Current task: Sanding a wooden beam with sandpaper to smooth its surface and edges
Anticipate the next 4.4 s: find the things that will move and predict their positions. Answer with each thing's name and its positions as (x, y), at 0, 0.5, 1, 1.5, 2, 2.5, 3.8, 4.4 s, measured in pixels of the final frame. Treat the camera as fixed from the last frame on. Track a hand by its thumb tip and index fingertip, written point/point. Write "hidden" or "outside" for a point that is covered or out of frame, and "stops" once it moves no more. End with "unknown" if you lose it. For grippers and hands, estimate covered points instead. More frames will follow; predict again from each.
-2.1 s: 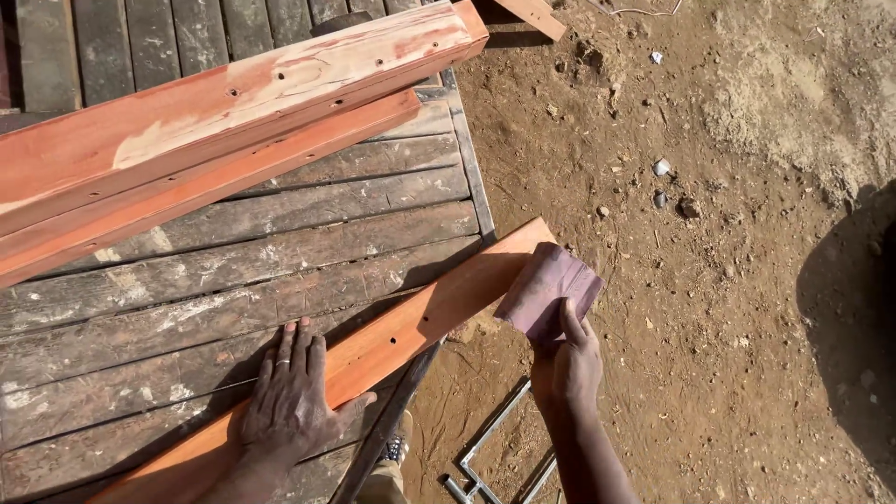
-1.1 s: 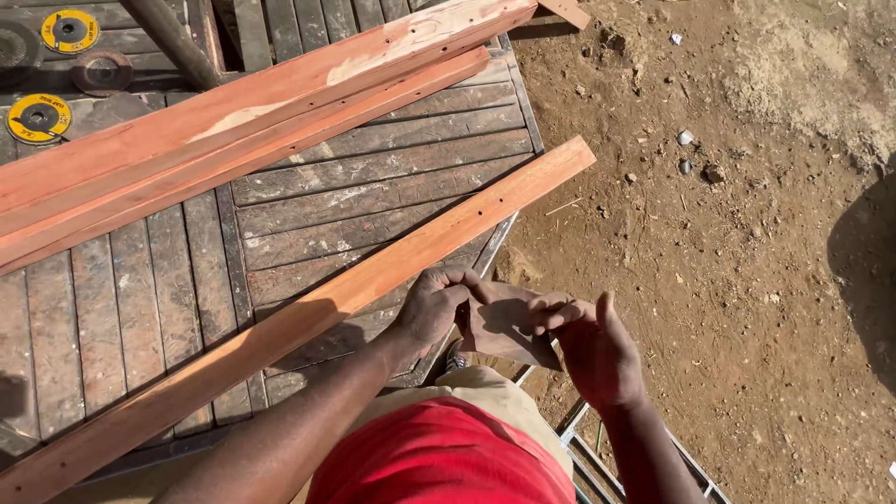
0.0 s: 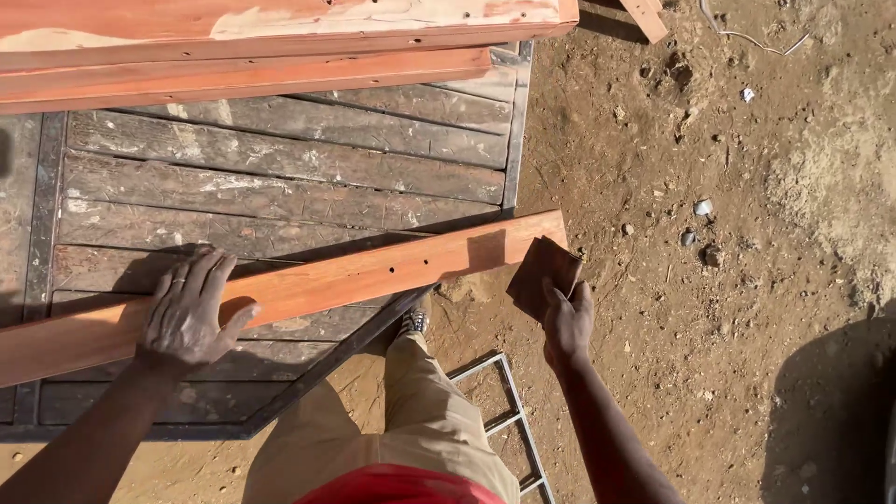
long orange wooden beam with drilled holes: (119, 333) (95, 347) (100, 341) (135, 340) (135, 332) (133, 340) (145, 321) (154, 322)
folded purple-brown sandpaper: (543, 277) (488, 255) (377, 255) (422, 241) (497, 209) (554, 219) (543, 227) (381, 276)
left hand: (255, 311)/(234, 262) (293, 325)/(273, 261) (292, 326)/(272, 263) (295, 320)/(270, 255) (289, 321)/(267, 254) (289, 325)/(267, 259) (287, 320)/(264, 254) (283, 328)/(271, 261)
right hand: (543, 284)/(553, 274) (485, 274)/(477, 245) (364, 274)/(356, 244) (431, 251)/(420, 223) (508, 243)/(496, 204) (537, 247)/(533, 203) (525, 250)/(525, 248) (368, 303)/(375, 296)

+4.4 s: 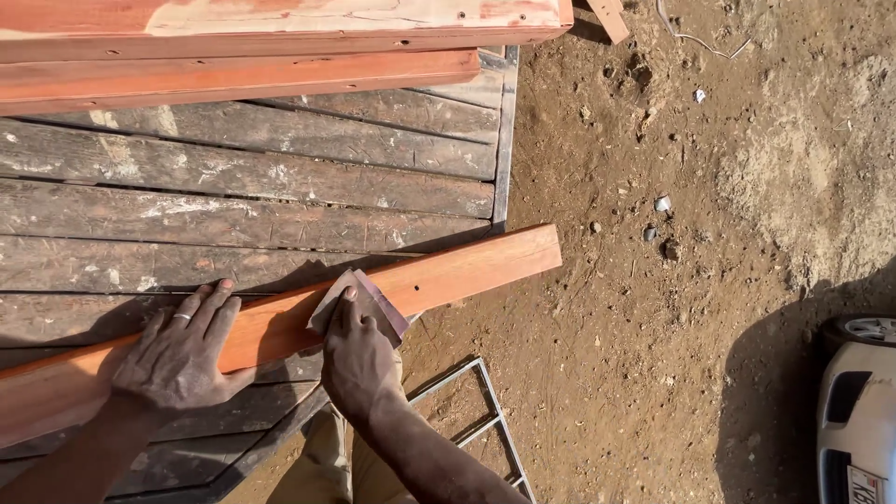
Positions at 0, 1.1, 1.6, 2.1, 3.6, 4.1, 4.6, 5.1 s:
long orange wooden beam with drilled holes: (77, 385) (28, 407) (31, 456) outside outside outside outside outside
folded purple-brown sandpaper: (358, 308) (310, 334) (498, 420) (502, 461) outside (523, 428) (424, 306) (329, 379)
left hand: (247, 380)/(228, 302) (227, 384)/(221, 308) (253, 387)/(219, 334) (214, 433)/(186, 383) outside (245, 429)/(214, 353) (238, 413)/(218, 336) (234, 412)/(216, 340)
right hand: (347, 341)/(353, 331) (309, 383)/(300, 356) (495, 415)/(490, 407) (501, 454)/(496, 439) outside (530, 424)/(506, 445) (388, 355)/(403, 306) (355, 391)/(340, 348)

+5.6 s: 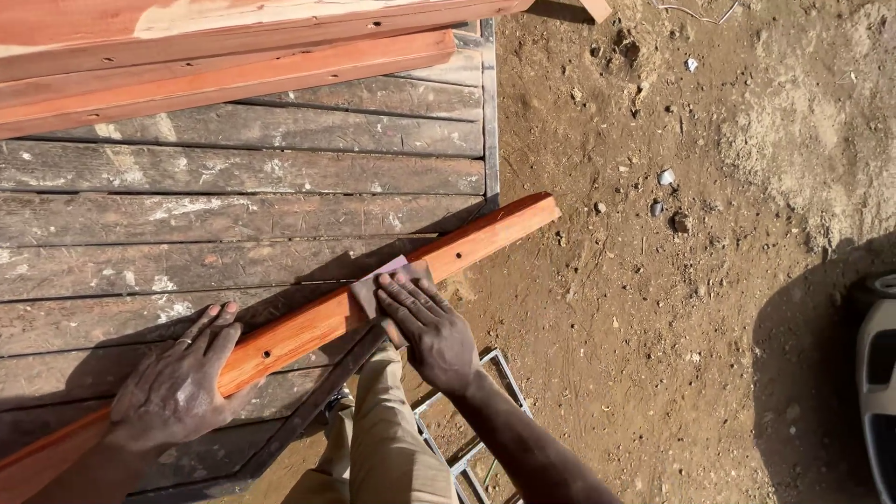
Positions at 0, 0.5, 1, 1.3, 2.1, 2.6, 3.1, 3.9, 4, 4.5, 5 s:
long orange wooden beam with drilled holes: (42, 459) (51, 461) (38, 459) (44, 453) (64, 439) (70, 440) (69, 439) outside outside outside outside
folded purple-brown sandpaper: (393, 291) (520, 217) (541, 214) (468, 228) (546, 201) (505, 226) (427, 278) (365, 354) (382, 358) (267, 468) (248, 377)
left hand: (261, 388)/(242, 326) (270, 387)/(242, 323) (271, 389)/(245, 326) (267, 388)/(241, 325) (262, 381)/(241, 323) (250, 389)/(241, 328) (260, 388)/(242, 330) (267, 396)/(232, 325) (294, 432)/(258, 361) (244, 487)/(235, 440) (274, 391)/(243, 361)
right hand: (417, 318)/(398, 284) (506, 227)/(477, 215) (497, 226)/(485, 219) (473, 236)/(445, 232) (536, 238)/(522, 202) (485, 271)/(485, 239) (428, 317)/(424, 277) (375, 351)/(381, 345) (372, 344)/(391, 340) (339, 308)/(346, 309) (398, 234)/(426, 230)

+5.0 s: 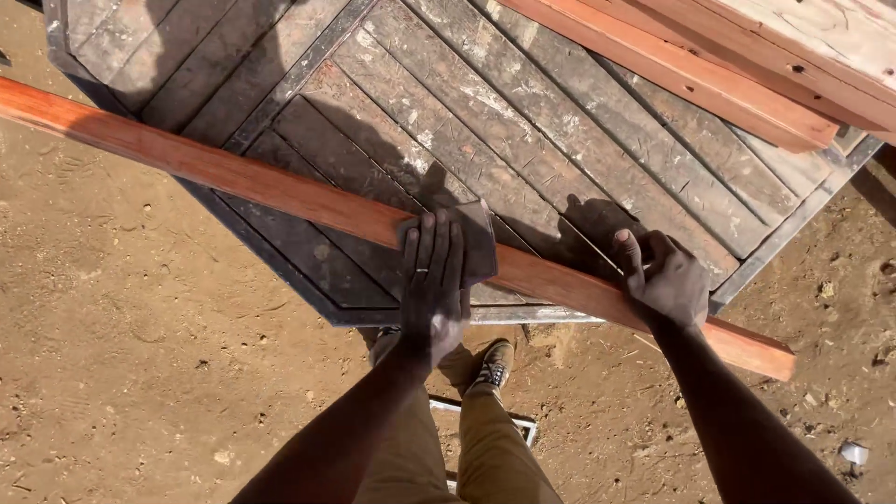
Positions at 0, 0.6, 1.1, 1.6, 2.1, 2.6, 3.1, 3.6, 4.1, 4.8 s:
long orange wooden beam with drilled holes: (238, 176) (238, 172) (236, 164) (240, 172) (258, 172) (200, 156) (155, 141) (130, 132) stops
folded purple-brown sandpaper: (455, 241) (557, 288) (444, 221) (381, 217) (214, 166) (55, 85) (71, 108) (56, 85) (93, 127) outside
left hand: (461, 268)/(463, 227) (550, 303)/(558, 263) (451, 251)/(447, 217) (402, 252)/(392, 218) (259, 190)/(244, 160) (82, 109)/(71, 77) (58, 135)/(56, 97) (45, 118)/(45, 76) (68, 159)/(97, 116) outside
right hand: (626, 246)/(643, 264) (656, 250)/(673, 258) (651, 247)/(673, 277) (640, 279)/(677, 277) (668, 265)/(670, 268) (316, 224)/(304, 167) (275, 201)/(284, 167) (259, 194)/(265, 160) (272, 192)/(276, 161) (277, 203)/(295, 180)

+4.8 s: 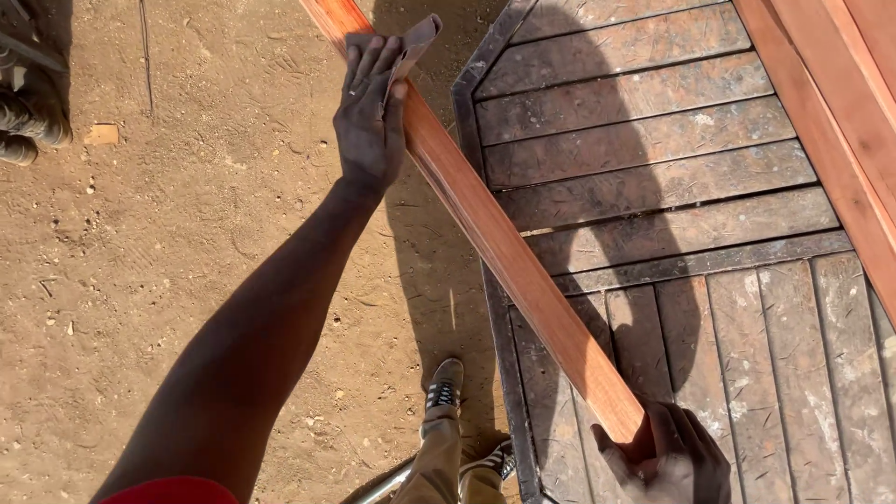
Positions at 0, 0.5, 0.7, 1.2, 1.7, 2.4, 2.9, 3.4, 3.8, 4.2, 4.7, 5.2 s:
long orange wooden beam with drilled holes: (529, 284) (530, 291) (524, 293) (539, 298) (566, 344) (576, 341) (579, 348) (601, 385) (667, 469) (667, 469) (641, 440) (629, 417)
folded purple-brown sandpaper: (396, 59) (443, 134) (619, 412) (624, 423) (601, 402) (648, 405) outside outside outside outside outside outside
left hand: (412, 104)/(416, 67) (447, 169)/(460, 138) (577, 410)/(605, 378) (619, 445)/(634, 412) (606, 434)/(612, 393) (640, 443)/(657, 419) outside outside outside outside outside outside
right hand: (603, 426)/(638, 421) (606, 432)/(646, 420) (610, 431)/(634, 407) (626, 483)/(655, 418) outside outside outside outside outside outside outside outside

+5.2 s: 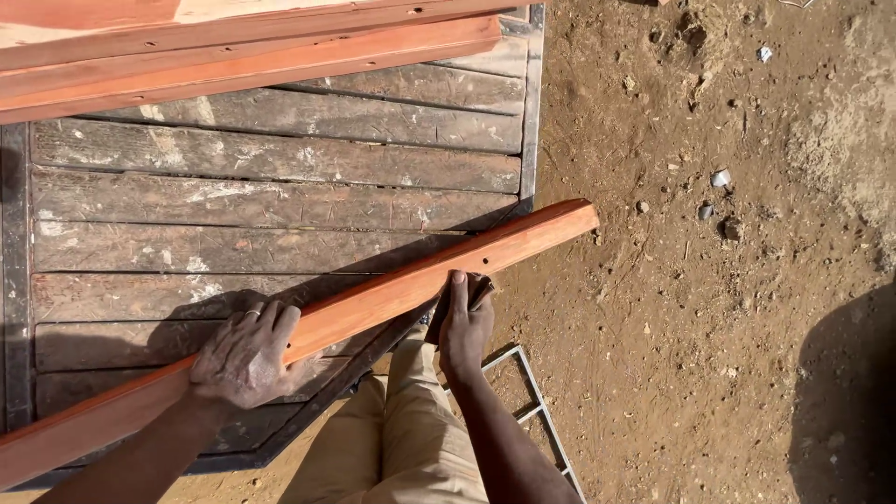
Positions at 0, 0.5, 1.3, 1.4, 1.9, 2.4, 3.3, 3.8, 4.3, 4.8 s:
long orange wooden beam with drilled holes: (91, 420) (99, 413) (108, 409) (98, 408) (104, 401) (121, 394) (141, 388) (163, 391) (380, 309) (399, 296)
folded purple-brown sandpaper: (461, 301) (534, 260) (456, 274) (478, 255) (602, 208) (607, 211) (537, 260) (552, 337) (554, 321) (527, 223)
left hand: (305, 364)/(289, 316) (307, 365)/(283, 323) (302, 362)/(291, 317) (304, 359)/(283, 322) (305, 355)/(286, 320) (301, 354)/(285, 314) (301, 360)/(284, 315) (390, 327)/(371, 282) (459, 317)/(448, 257) (163, 470)/(94, 459)
right hand: (472, 274)/(467, 287) (525, 229)/(551, 250) (446, 244)/(490, 275) (461, 231)/(509, 264) (577, 187)/(591, 209) (599, 194)/(596, 199) (562, 240)/(538, 250) (559, 325)/(552, 323) (560, 309)/(550, 303) (545, 232)/(537, 206)

